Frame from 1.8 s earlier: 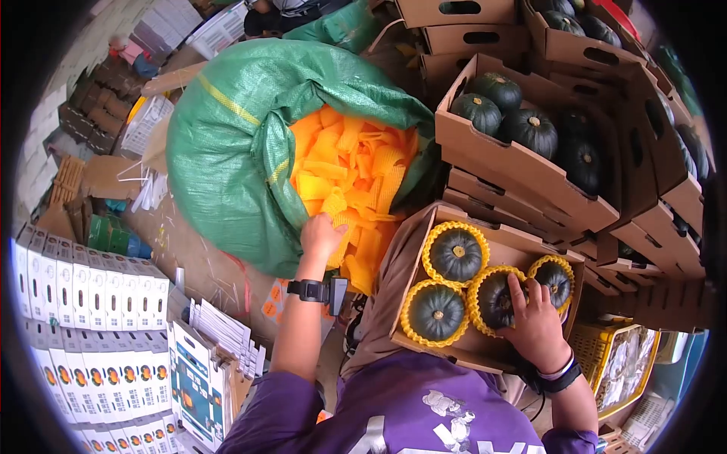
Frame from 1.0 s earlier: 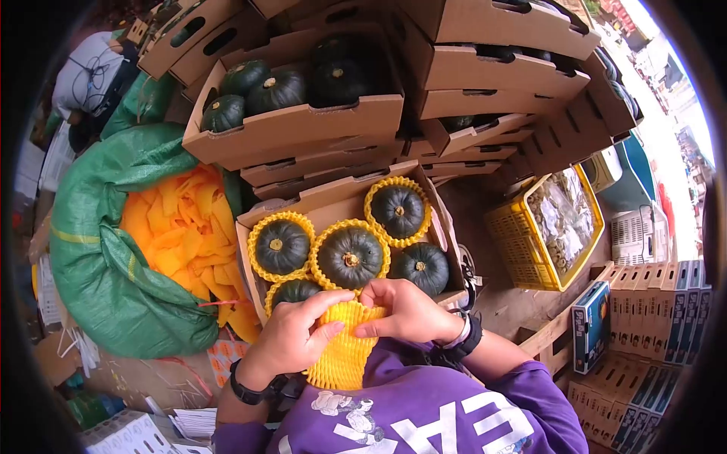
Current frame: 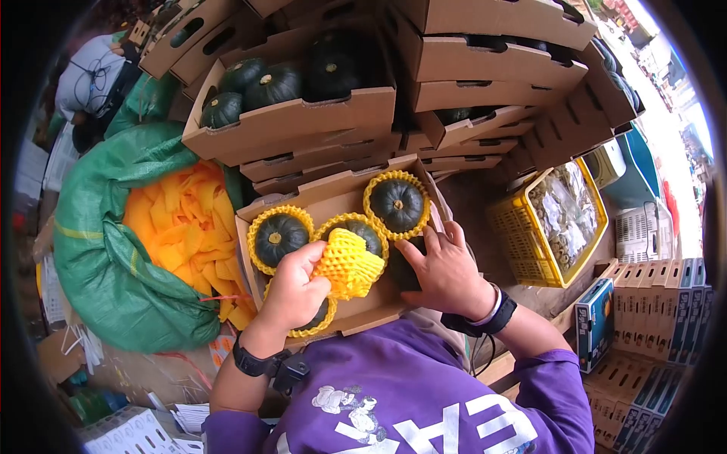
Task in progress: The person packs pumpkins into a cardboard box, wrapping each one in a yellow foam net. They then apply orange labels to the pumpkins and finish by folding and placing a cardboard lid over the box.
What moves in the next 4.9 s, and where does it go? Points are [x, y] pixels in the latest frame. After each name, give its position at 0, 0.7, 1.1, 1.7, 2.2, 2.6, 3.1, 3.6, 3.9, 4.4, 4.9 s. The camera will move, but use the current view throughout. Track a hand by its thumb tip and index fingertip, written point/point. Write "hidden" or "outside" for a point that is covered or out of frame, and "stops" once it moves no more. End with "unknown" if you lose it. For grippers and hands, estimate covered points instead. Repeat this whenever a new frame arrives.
dark green pumpkin: [409, 266] [387, 303] [359, 266] [429, 281] [432, 265] [414, 278] [405, 268] stops
yellow foam net: [348, 264] [367, 246] [360, 264] [444, 284] [442, 264] [418, 251] [399, 263] stops
yellow foam net: hidden hidden hidden hidden hidden hidden [229, 311] [282, 351] [361, 304] [358, 311] [354, 314]
left hand: [331, 277]/[349, 249] [344, 312]/[366, 246] [357, 284]/[324, 229] [434, 319]/[449, 243] [443, 287]/[441, 240] [409, 307]/[410, 241] [251, 317]/[234, 313] [271, 316]/[252, 306] [331, 300]/[313, 288] [349, 330]/[343, 305] [331, 326]/[311, 284]
right hand: [409, 287]/[407, 241] [397, 245]/[385, 237] [405, 287]/[399, 237] [459, 259]/[466, 231] [456, 277]/[452, 260] [428, 299]/[427, 251] [421, 302]/[406, 251] [309, 345]/[300, 282] [361, 295]/[348, 268] [363, 328]/[352, 283] [367, 328]/[350, 300]

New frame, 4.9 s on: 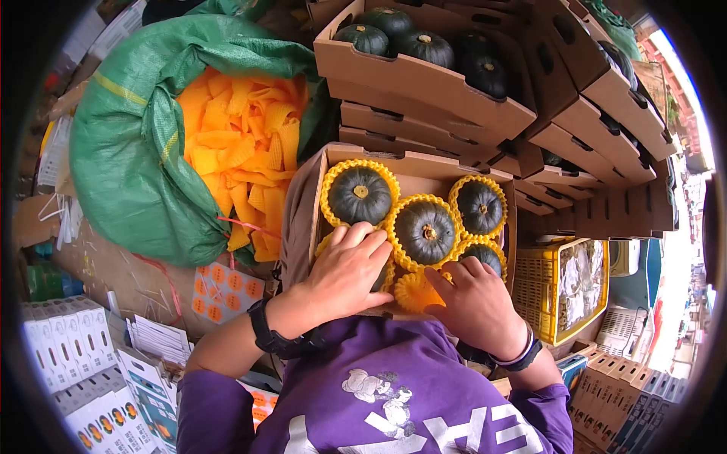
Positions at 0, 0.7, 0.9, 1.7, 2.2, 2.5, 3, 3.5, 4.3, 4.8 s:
yellow foam net: hidden hidden hidden [378, 301] [421, 203] [431, 174] [419, 181] stops
white sheet of orange labels: [227, 294] [227, 294] [227, 294] [227, 294] [227, 294] [227, 294] [227, 294] [233, 299] [210, 312] [274, 231]
left hand: [385, 296]/[389, 247] [374, 285]/[375, 253] [332, 254]/[322, 219] [428, 283]/[408, 254] [447, 201]/[438, 174] [420, 175]/[431, 156] [372, 201]/[383, 185] [250, 322]/[246, 332] [197, 311]/[196, 314] [305, 275]/[305, 266]
right hand: [430, 311]/[427, 277] [400, 267]/[383, 236] [412, 277]/[404, 241] [413, 288]/[410, 269] [457, 209]/[462, 181] [450, 178]/[456, 170] [426, 187]/[417, 168] [414, 249]/[399, 221] [404, 276]/[398, 251] [310, 292]/[308, 251]

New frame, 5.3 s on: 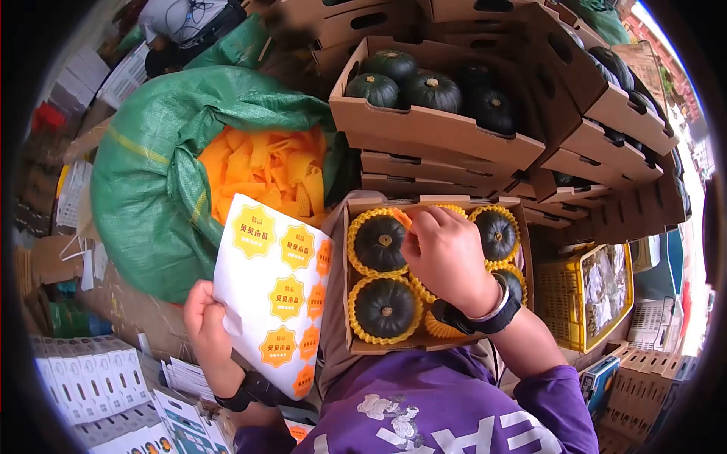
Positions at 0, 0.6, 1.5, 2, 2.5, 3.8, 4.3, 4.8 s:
white sheet of orange labels: [273, 293] [293, 301] [346, 304] [250, 295] [289, 261] [301, 257] [372, 259] [401, 246]
orange label: [401, 218] [379, 235] [385, 237] stops
orange label: hidden hidden [420, 254] [451, 261] [447, 266] [456, 267] stops
orange label: hidden hidden hidden hidden hidden [513, 224] [493, 226] [501, 237]
left hand: [224, 296]/[230, 300] [282, 308]/[287, 294] [324, 324]/[345, 291] [232, 280]/[237, 271] [244, 289]/[265, 231] [266, 278]/[285, 224] [328, 268]/[342, 232] [398, 257]/[404, 239]
right hand: [412, 236]/[417, 236] [395, 267]/[365, 250] [433, 265]/[425, 264] [457, 284]/[459, 277] [456, 286]/[423, 273] [521, 239]/[523, 241] [503, 251]/[483, 228] [495, 287]/[492, 250]

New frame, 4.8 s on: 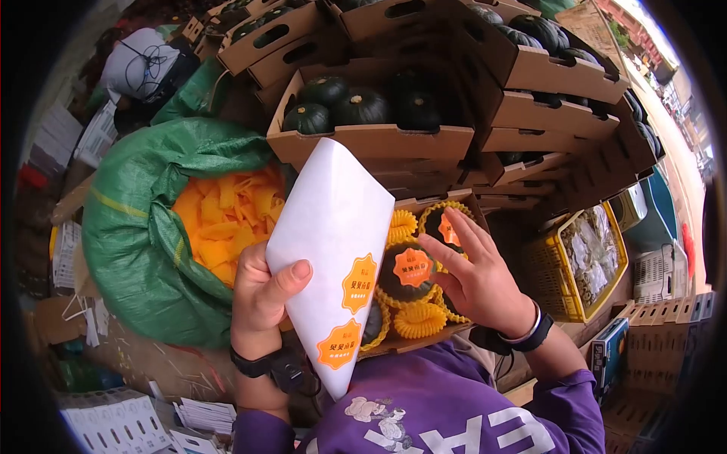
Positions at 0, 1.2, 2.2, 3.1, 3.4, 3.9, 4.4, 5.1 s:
white sheet of orange labels: [332, 255] [293, 239] [319, 249] [233, 364] [263, 357] [266, 368] stops
orange label: hidden [500, 246] [468, 292] stops
printed cardboard lid: [191, 436] [191, 436] [191, 436] [191, 436] [191, 436] outside outside hidden
left hand: [308, 263]/[320, 248] [248, 308]/[231, 250] [372, 323]/[360, 279] [249, 379]/[252, 368] [284, 374]/[283, 381] [198, 432]/[199, 442] [186, 443]/[193, 450] [59, 371]/[79, 366]
right hand: [443, 278]/[426, 243] [510, 256]/[510, 257] [378, 327]/[372, 296] [355, 348]/[344, 330] [366, 343]/[319, 335] [346, 312]/[337, 302] [382, 296]/[371, 288] [434, 288]/[424, 264]

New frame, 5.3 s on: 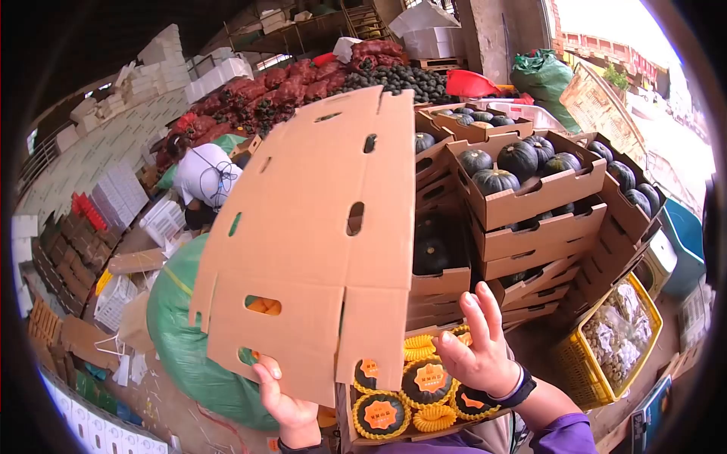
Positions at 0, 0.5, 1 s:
printed cardboard lid: [312, 244] [358, 317] [364, 358]
left hand: [251, 368]/[275, 377] [249, 365]/[259, 361] outside/[320, 452]
right hand: [444, 347]/[430, 337] [473, 373]/[486, 358] outside/[457, 435]

